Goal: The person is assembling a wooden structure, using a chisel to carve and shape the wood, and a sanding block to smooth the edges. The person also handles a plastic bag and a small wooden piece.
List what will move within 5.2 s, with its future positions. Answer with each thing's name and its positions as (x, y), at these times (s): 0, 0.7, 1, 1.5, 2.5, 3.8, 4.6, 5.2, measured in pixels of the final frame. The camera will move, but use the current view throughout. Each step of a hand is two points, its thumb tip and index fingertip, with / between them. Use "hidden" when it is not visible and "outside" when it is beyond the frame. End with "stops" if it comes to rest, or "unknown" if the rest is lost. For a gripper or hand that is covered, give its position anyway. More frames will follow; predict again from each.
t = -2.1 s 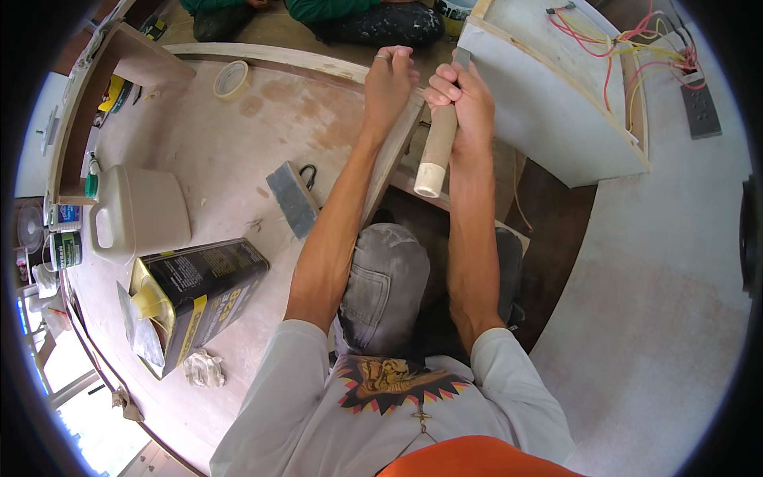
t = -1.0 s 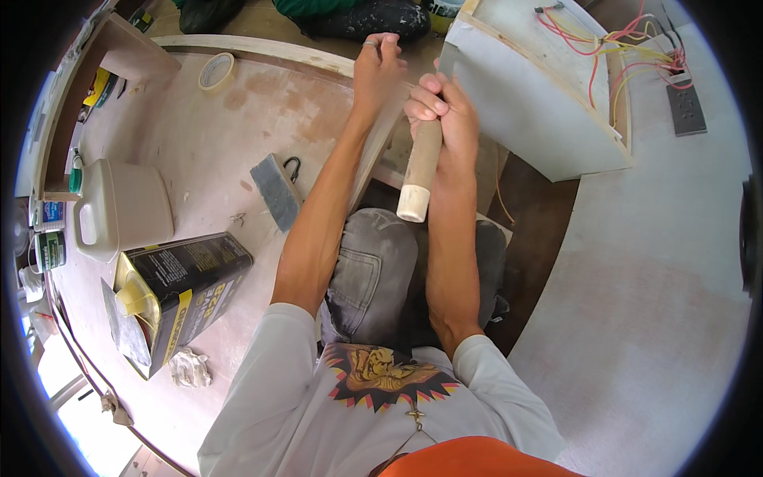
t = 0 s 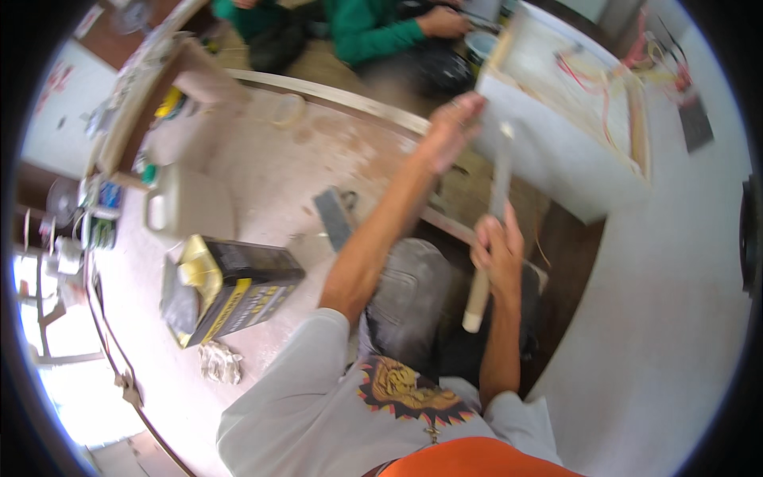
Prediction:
metal file with wooden handle: (494, 227) (500, 232) (490, 231) (465, 182) (471, 137) (489, 201) (497, 235) (480, 190)
left hand: (466, 100)/(481, 98) (454, 99)/(458, 85) (459, 97)/(460, 81) (435, 92)/(434, 79) (447, 91)/(447, 82) (461, 92)/(472, 86) (483, 112)/(493, 106) (476, 101)/(473, 97)
right hand: (490, 220)/(496, 192) (497, 234)/(508, 210) (486, 231)/(497, 206) (470, 166)/(460, 146) (472, 114)/(467, 97) (485, 194)/(480, 170) (493, 228)/(499, 210) (472, 187)/(481, 161)

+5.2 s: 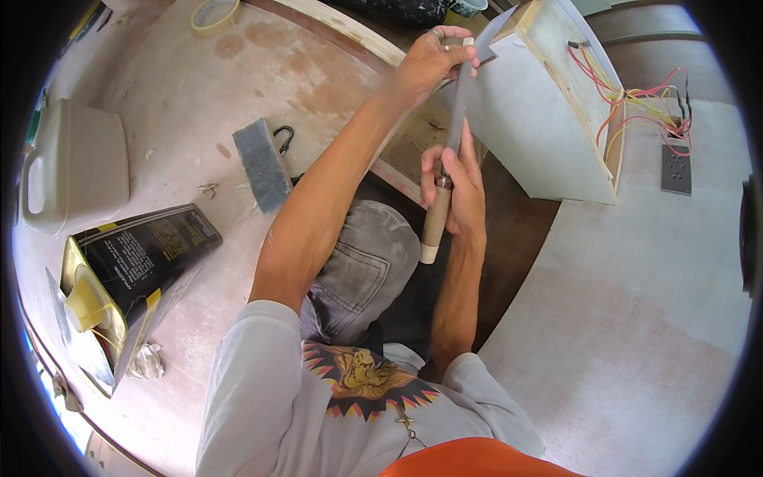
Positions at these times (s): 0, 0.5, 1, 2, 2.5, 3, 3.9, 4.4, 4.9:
metal file with wooden handle: (452, 149) (471, 111) (463, 104) (461, 114) (456, 92) (439, 108) (424, 133) (424, 156) (416, 179)
left hand: (479, 52)/(468, 43) (453, 30)/(448, 24) (450, 30)/(447, 23) (459, 38)/(453, 31) (451, 33)/(448, 26) (447, 28)/(445, 20) (460, 43)/(458, 37) (464, 56)/(469, 45) (461, 65)/(466, 57)
right hand: (449, 146)/(458, 116) (478, 98)/(469, 83) (469, 85)/(461, 73) (469, 97)/(451, 94) (463, 85)/(448, 83) (439, 97)/(427, 95) (422, 130)/(409, 125) (421, 157)/(411, 156) (408, 179)/(407, 174)

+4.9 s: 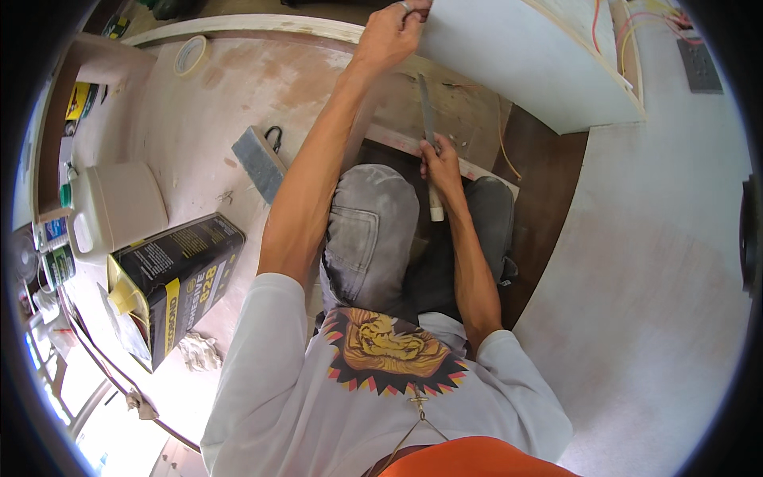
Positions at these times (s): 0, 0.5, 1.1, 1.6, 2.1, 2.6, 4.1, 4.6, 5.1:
metal file with wooden handle: (430, 141) (448, 131) (443, 134) (447, 145) (452, 152) (454, 137) (228, 151) (273, 110) (273, 110)
gray sanding block: (259, 163) (259, 163) (259, 163) (259, 163) (259, 163) (259, 163) (309, 84) (396, 9) (415, 11)
left hand: (418, 14)/(423, 4) (413, 60)/(406, 43) (422, 53)/(417, 48) (424, 53)/(420, 48) (426, 48)/(424, 46) (441, 83)/(448, 82) (292, 88)/(264, 42) (397, 27)/(369, 2) (418, 24)/(407, 0)
right hand: (421, 142)/(422, 137) (438, 142)/(441, 136) (437, 149)/(441, 146) (438, 150)/(444, 148) (441, 153)/(447, 151) (445, 149)/(448, 145) (322, 96)/(315, 86) (494, 109)/(489, 98) (469, 108)/(462, 97)

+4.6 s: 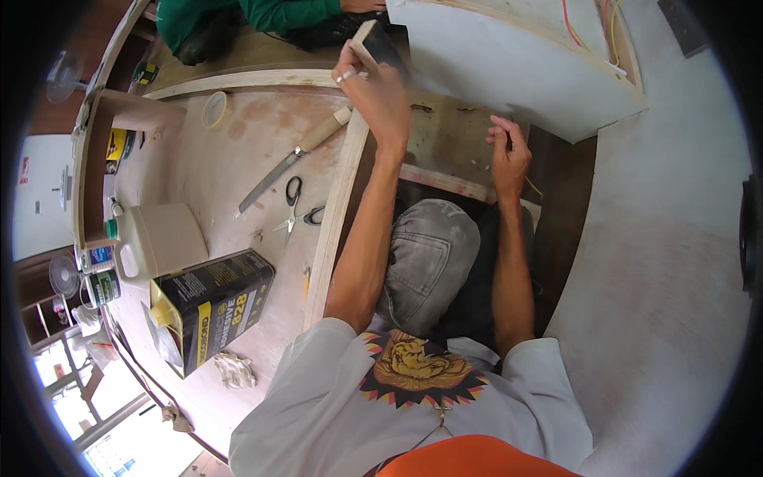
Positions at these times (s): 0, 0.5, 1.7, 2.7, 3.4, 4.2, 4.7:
gray sanding block: (381, 50) (403, 47) (399, 56) (403, 56) (396, 51) (401, 62) (399, 68)
left hand: (388, 67)/(358, 48) (410, 59)/(395, 38) (408, 59)/(388, 42) (412, 65)/(393, 56) (413, 61)/(385, 49) (410, 69)/(390, 49) (407, 77)/(389, 50)
right hand: (501, 131)/(495, 120) (477, 133)/(468, 123) (406, 94)/(400, 80) (414, 90)/(401, 82) (412, 100)/(399, 99) (403, 102)/(403, 87) (402, 106)/(403, 93)

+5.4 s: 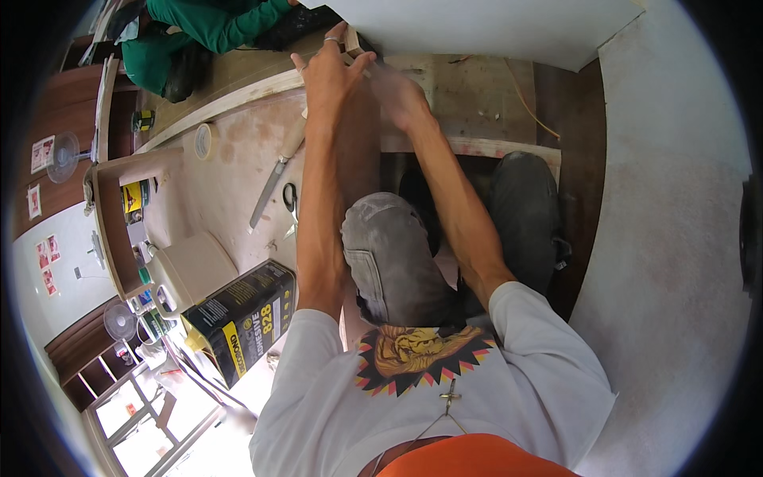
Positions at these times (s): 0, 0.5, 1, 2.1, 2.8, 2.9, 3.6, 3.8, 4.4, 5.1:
gray sanding block: (359, 50) (369, 48) (363, 52) (359, 50) (368, 44) (366, 53) (287, 38) hidden hidden hidden
left hand: (372, 52)/(338, 24) (386, 52)/(344, 22) (375, 50)/(336, 26) (373, 49)/(337, 25) (377, 46)/(341, 21) (374, 49)/(340, 27) (284, 37)/(255, 50) (259, 48)/(253, 62) (241, 43)/(254, 48) (250, 36)/(247, 46)
right hand: (378, 76)/(374, 61) (384, 80)/(380, 62) (381, 84)/(378, 64) (380, 84)/(376, 70) (385, 78)/(378, 63) (388, 83)/(380, 67) (394, 82)/(385, 67) (397, 89)/(384, 78) (417, 63)/(408, 50) (368, 29)/(358, 17)

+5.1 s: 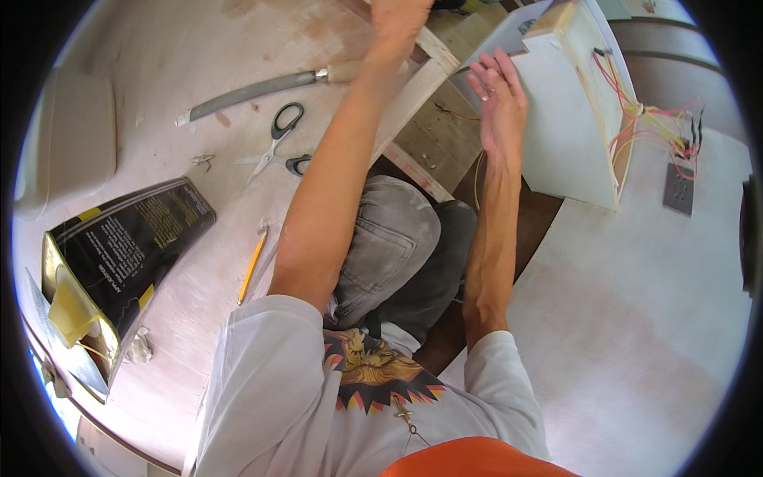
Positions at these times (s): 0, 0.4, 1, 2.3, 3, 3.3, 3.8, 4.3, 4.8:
right hand: (490, 69)/(489, 51) (525, 70)/(530, 44) (474, 74)/(474, 59) (535, 46)/(539, 45) (542, 50)/(536, 54) (538, 57)/(534, 62) (534, 44)/(522, 52) (542, 43)/(535, 48) (533, 56)/(523, 60)

